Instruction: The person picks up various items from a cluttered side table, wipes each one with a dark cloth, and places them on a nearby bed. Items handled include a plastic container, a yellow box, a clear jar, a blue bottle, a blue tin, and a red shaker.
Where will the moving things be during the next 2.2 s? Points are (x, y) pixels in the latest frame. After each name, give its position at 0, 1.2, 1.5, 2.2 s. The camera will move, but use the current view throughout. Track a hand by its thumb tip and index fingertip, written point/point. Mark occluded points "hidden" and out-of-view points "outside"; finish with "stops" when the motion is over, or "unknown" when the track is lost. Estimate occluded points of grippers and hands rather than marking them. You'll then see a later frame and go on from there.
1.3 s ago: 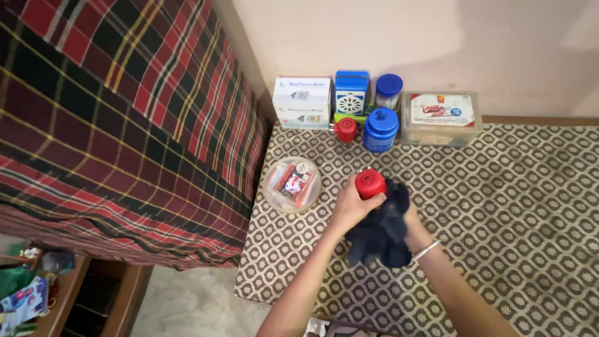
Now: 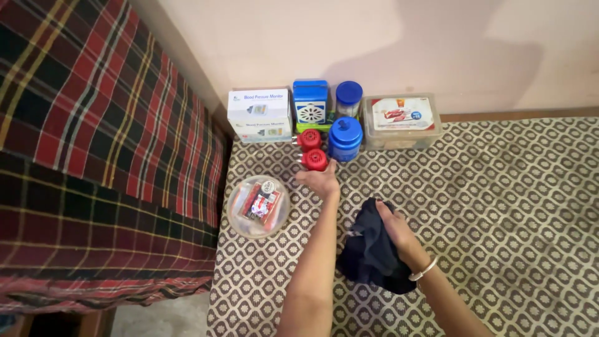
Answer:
red shaker: (315, 160) (321, 145) (321, 145) hidden
dark cloth: (375, 249) (349, 219) (359, 221) hidden
left hand: (333, 160)/(305, 172) (302, 228)/(296, 216) (271, 262)/(271, 250) outside
right hand: (381, 202)/(372, 218) (350, 187)/(344, 184) (318, 203)/(325, 177) outside

